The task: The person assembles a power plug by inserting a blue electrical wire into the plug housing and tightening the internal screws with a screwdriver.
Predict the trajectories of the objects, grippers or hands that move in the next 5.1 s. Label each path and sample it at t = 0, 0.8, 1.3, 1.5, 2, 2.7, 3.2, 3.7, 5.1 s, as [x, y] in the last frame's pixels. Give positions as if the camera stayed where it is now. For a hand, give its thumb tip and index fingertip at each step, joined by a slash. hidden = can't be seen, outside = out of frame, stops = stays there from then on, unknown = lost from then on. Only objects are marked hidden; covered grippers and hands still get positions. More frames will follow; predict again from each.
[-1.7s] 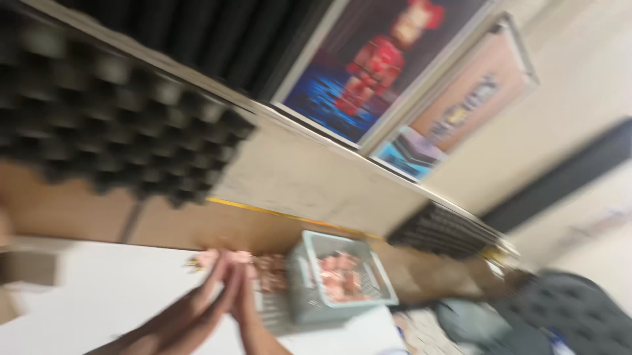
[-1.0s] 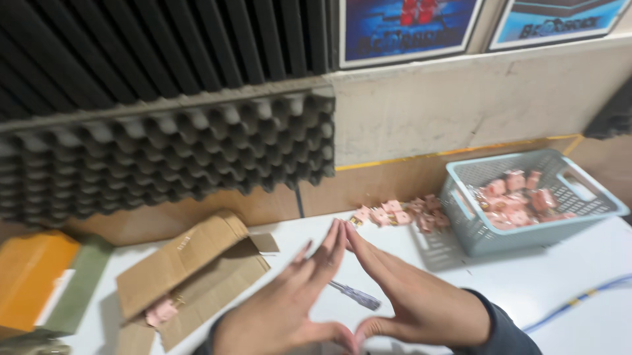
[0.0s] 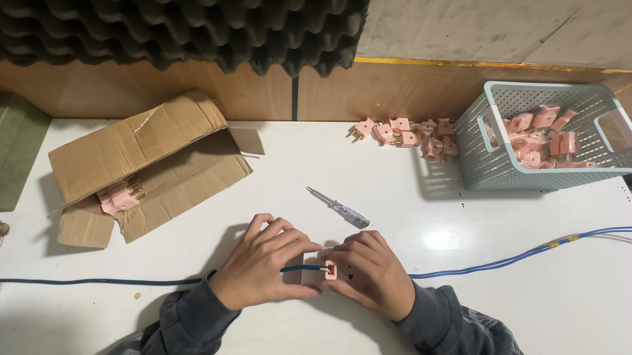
clear-handled tester screwdriver: [339, 208] [339, 208] [339, 208] [339, 208] [330, 177] [321, 184] stops
pink plug with dark blue cable: [330, 269] [360, 262] [355, 262] stops
left hand: [318, 290]/[316, 251] [316, 286]/[312, 245] [316, 288]/[313, 245] [308, 269]/[310, 237] [303, 166]/[287, 142] [310, 177]/[309, 176] [315, 183]/[311, 180] stops
right hand: [326, 279]/[324, 258] [356, 270]/[352, 250] [347, 268]/[346, 251] [370, 273]/[356, 244] [343, 190]/[344, 177] [344, 191]/[344, 181] [342, 189]/[338, 181] [341, 190]/[337, 182] [342, 192]/[342, 184]

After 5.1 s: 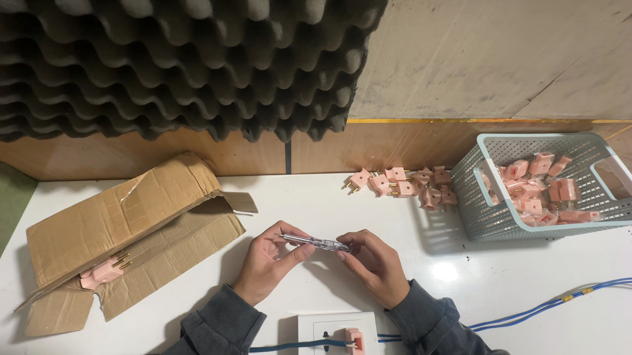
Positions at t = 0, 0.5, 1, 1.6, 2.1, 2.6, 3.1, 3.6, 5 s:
left hand: [311, 247]/[307, 241] [313, 244]/[306, 242] [314, 239]/[281, 210] [337, 272]/[338, 263] [336, 272]/[338, 267] [334, 272]/[332, 269] [339, 274]/[333, 267] [338, 274]/[335, 267] [334, 266]/[334, 260]
right hand: [341, 254]/[340, 244] [352, 247]/[354, 247] [352, 249]/[355, 251] [336, 268]/[344, 256] [334, 271]/[339, 256] [333, 274]/[338, 255] [335, 269]/[338, 257] [336, 274]/[340, 268] [336, 266]/[339, 260]

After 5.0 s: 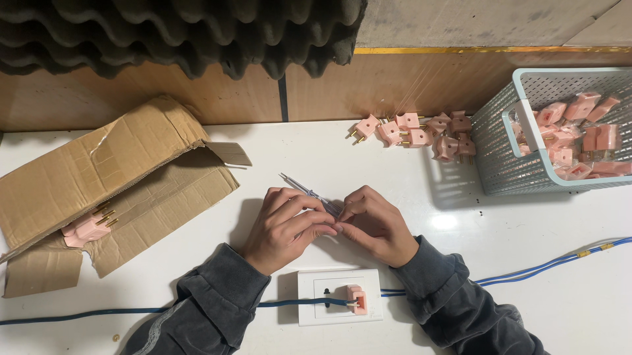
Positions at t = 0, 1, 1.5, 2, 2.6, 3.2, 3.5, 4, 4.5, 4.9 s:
left hand: [334, 226]/[334, 221] [335, 228]/[333, 220] [335, 228]/[333, 221] [335, 228]/[334, 220] [334, 228]/[334, 221] [335, 229]/[336, 223] [340, 237]/[340, 228] [339, 238]/[341, 233] stops
right hand: [336, 226]/[340, 220] [340, 228]/[343, 226] [339, 228]/[341, 225] [339, 226]/[343, 221] [339, 225]/[343, 220] [341, 224]/[356, 220] [339, 231]/[355, 229] [334, 237]/[353, 230] [333, 239]/[348, 233] [335, 238]/[351, 237]

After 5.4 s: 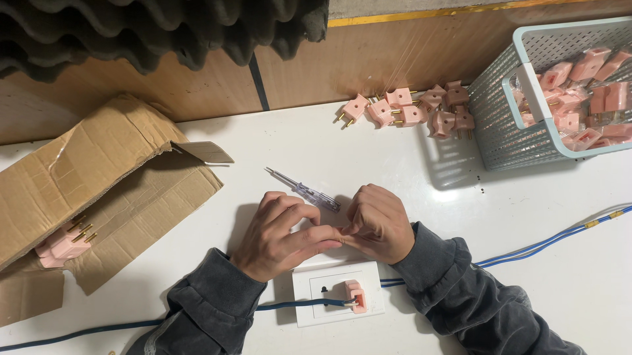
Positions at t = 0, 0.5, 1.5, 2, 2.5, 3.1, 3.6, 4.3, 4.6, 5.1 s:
left hand: [335, 237]/[335, 234] [336, 239]/[339, 235] [338, 239]/[331, 241] [334, 234]/[336, 238] [339, 236]/[330, 239] [333, 233]/[333, 237] [324, 227]/[325, 227] [314, 230]/[309, 239] [311, 230]/[309, 241] [325, 231]/[312, 242]
right hand: [327, 234]/[350, 233] [327, 234]/[351, 236] [327, 235]/[354, 241] [323, 234]/[352, 239] [326, 238]/[346, 236] [325, 234]/[346, 234] [326, 220]/[344, 219] [321, 224]/[338, 217] stops

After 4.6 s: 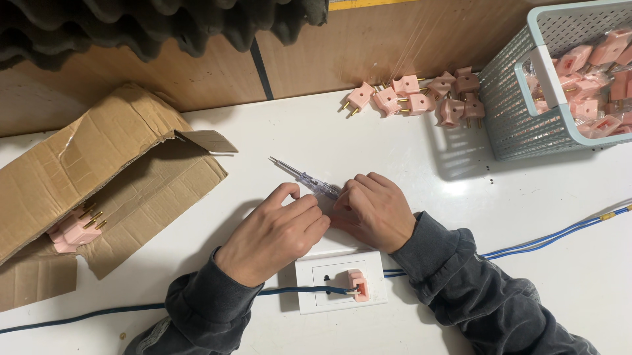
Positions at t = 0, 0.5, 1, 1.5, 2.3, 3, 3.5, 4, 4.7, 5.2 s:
left hand: [315, 219]/[313, 230] [328, 220]/[316, 231] [324, 216]/[323, 220] [333, 220]/[334, 218] [332, 219]/[332, 219] [330, 217]/[333, 220] [330, 216]/[333, 219] [330, 220]/[306, 219] stops
right hand: [325, 214]/[342, 206] [326, 214]/[343, 207] [327, 213]/[343, 206] [331, 213]/[345, 205] [331, 212]/[347, 208] [331, 210]/[347, 209] [331, 208]/[348, 210] [333, 212]/[348, 220] [334, 212]/[344, 220] [337, 213]/[341, 218]

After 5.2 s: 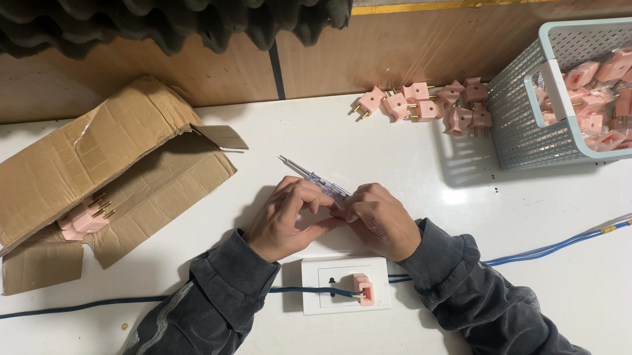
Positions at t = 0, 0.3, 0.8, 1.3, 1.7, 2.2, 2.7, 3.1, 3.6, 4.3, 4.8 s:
left hand: [340, 220]/[316, 217] [339, 220]/[314, 217] [339, 217]/[331, 210] [340, 217]/[342, 213] [333, 211]/[331, 211] [326, 214]/[323, 220] [332, 215]/[320, 221] [325, 208]/[319, 208] [322, 216]/[315, 224] [332, 213]/[322, 223] [333, 209]/[329, 212]
right hand: [344, 214]/[348, 218] [343, 212]/[347, 215] [342, 209]/[349, 204] [340, 209]/[350, 198] [342, 210]/[352, 199] [333, 207]/[335, 195] [331, 209]/[329, 201] [330, 209]/[333, 196] [329, 209]/[331, 196] [332, 209]/[332, 194] [339, 207]/[342, 198]

